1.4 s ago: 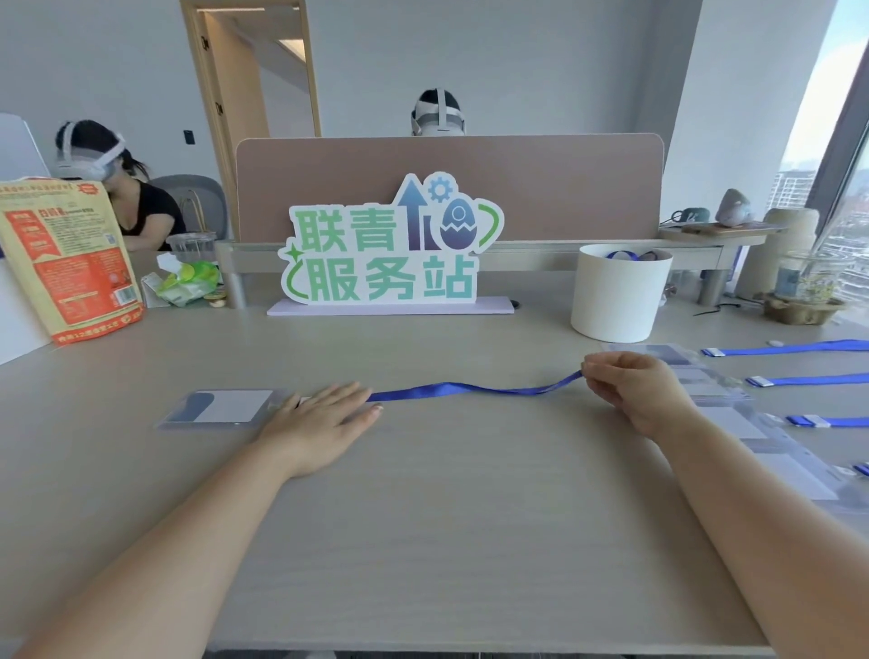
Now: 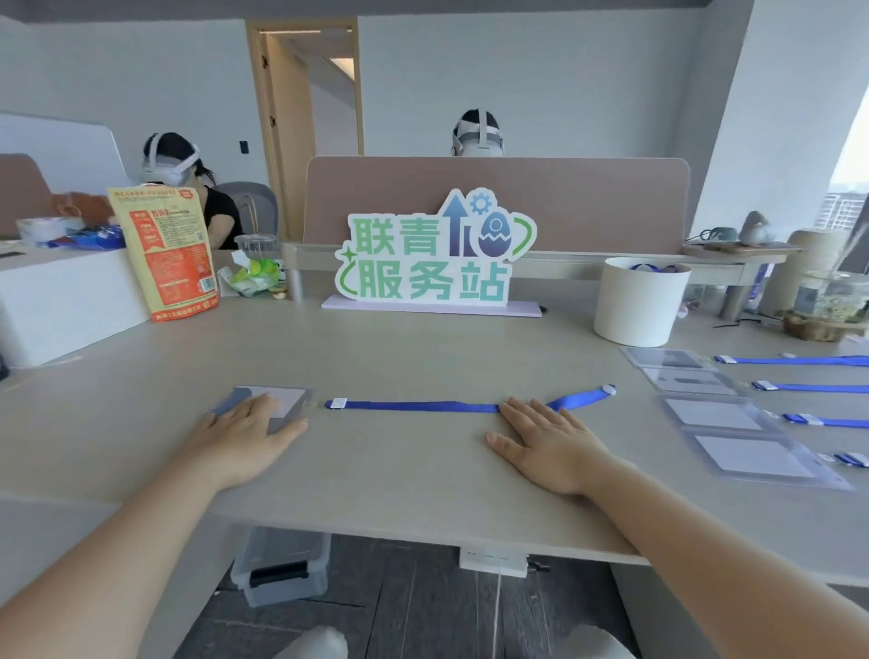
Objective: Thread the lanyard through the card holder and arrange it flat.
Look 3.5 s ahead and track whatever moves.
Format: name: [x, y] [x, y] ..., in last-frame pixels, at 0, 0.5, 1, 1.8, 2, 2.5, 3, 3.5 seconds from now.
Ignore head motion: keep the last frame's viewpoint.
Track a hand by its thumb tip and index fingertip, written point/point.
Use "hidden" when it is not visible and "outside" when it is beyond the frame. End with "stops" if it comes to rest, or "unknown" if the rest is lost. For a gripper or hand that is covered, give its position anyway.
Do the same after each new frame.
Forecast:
clear plastic card holder: [261, 406] [293, 456] [402, 483] [801, 546] outside outside [865, 530] [862, 531]
blue lanyard: [468, 406] [543, 481] [673, 505] outside outside outside outside outside
left hand: [301, 414]/[277, 396] [339, 471]/[317, 437] [451, 505]/[430, 469] outside/[800, 516] outside/[860, 519] outside outside/[841, 502] outside/[840, 505]
right hand: [489, 435]/[500, 401] [601, 525]/[602, 473] [775, 563]/[756, 500] outside outside outside outside outside

